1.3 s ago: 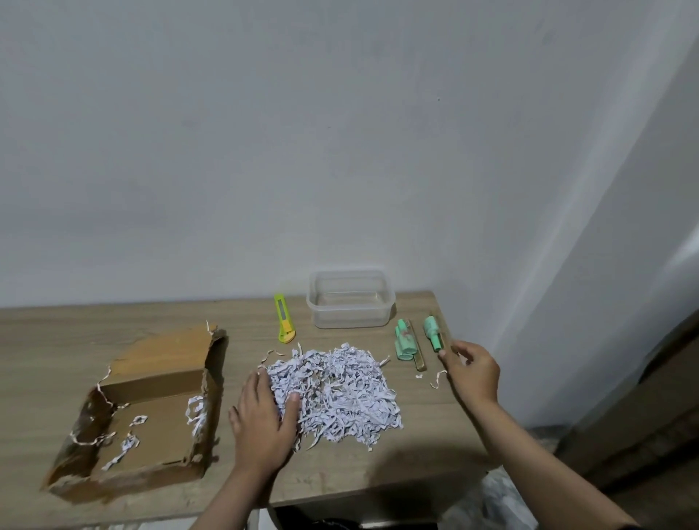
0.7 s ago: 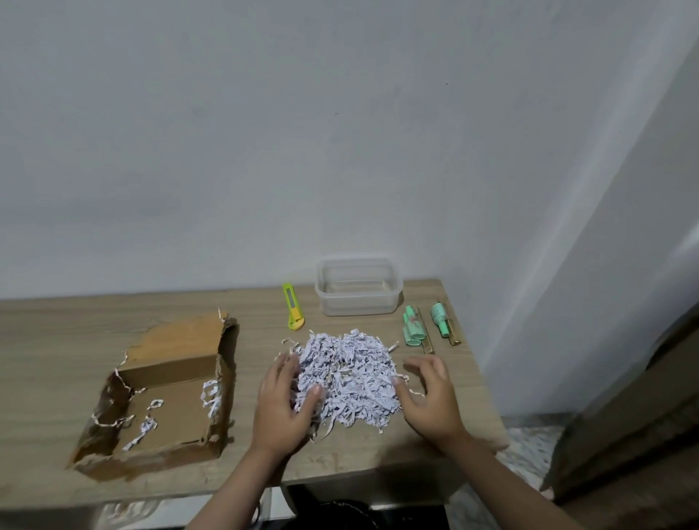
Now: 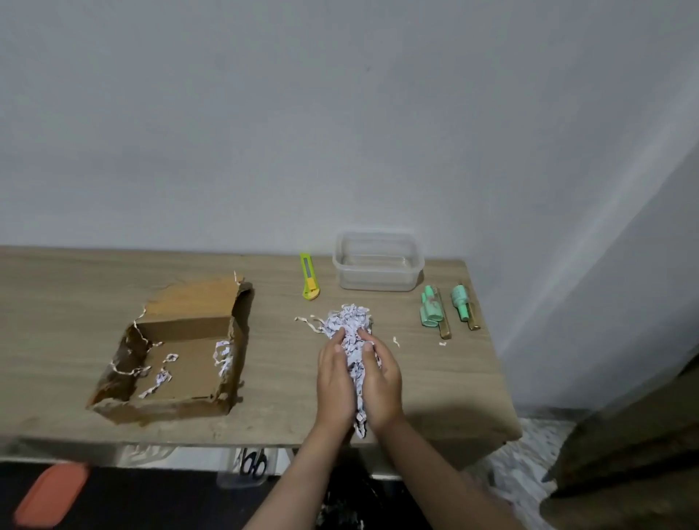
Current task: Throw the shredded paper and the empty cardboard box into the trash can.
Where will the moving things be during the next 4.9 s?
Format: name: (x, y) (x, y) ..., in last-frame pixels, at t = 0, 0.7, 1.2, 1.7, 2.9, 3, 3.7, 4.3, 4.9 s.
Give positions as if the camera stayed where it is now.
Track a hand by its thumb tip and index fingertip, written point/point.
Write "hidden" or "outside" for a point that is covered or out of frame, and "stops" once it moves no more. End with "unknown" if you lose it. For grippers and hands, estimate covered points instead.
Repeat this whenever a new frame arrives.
pile of white shredded paper: (353, 344) (326, 462) outside (340, 529) (344, 511) stops
small white paper scraps: (396, 342) (396, 342) (396, 342) (396, 342) (396, 342) (396, 342) (392, 342) (376, 416) hidden
left hand: (339, 346)/(345, 329) (290, 513)/(307, 477) outside (301, 494)/(313, 482) (349, 395)/(337, 372) (347, 386)/(333, 361) (345, 389)/(332, 360) (340, 396)/(331, 363) (276, 459)/(282, 426)
right hand: (361, 345)/(352, 333) (334, 496)/(323, 474) outside (342, 498)/(344, 491) (410, 376)/(415, 358) (422, 371)/(430, 352) (391, 343)/(389, 340) (379, 416)/(373, 416) (341, 507)/(316, 512)

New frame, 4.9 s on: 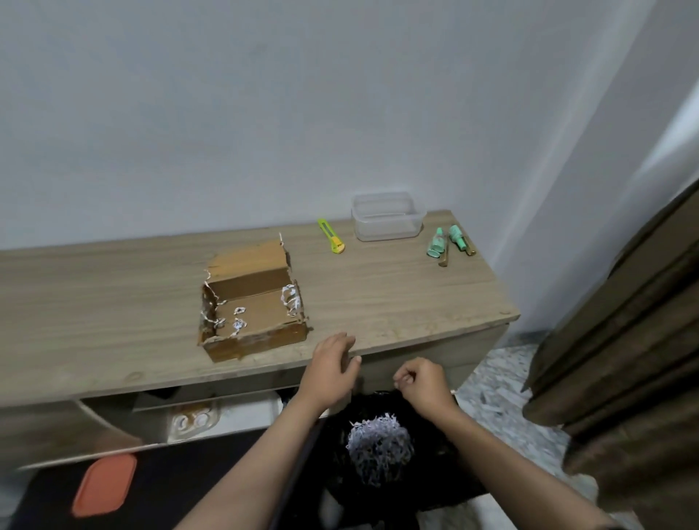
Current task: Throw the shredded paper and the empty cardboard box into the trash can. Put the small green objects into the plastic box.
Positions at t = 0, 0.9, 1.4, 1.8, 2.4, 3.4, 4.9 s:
brown cardboard box: (253, 309) (255, 305) (246, 292) (238, 300) (294, 337) (386, 439) hidden
left hand: (357, 357)/(352, 338) (244, 330)/(197, 298) (246, 323)/(192, 293) (203, 306)/(189, 291) (266, 363)/(256, 340) (374, 450)/(351, 422) (393, 276)/(369, 264)
right hand: (409, 383)/(394, 387) (273, 242)/(278, 254) (251, 253)/(275, 224) (256, 299)/(272, 281) (339, 337)/(345, 320) (416, 432)/(433, 403) (424, 246)/(436, 231)

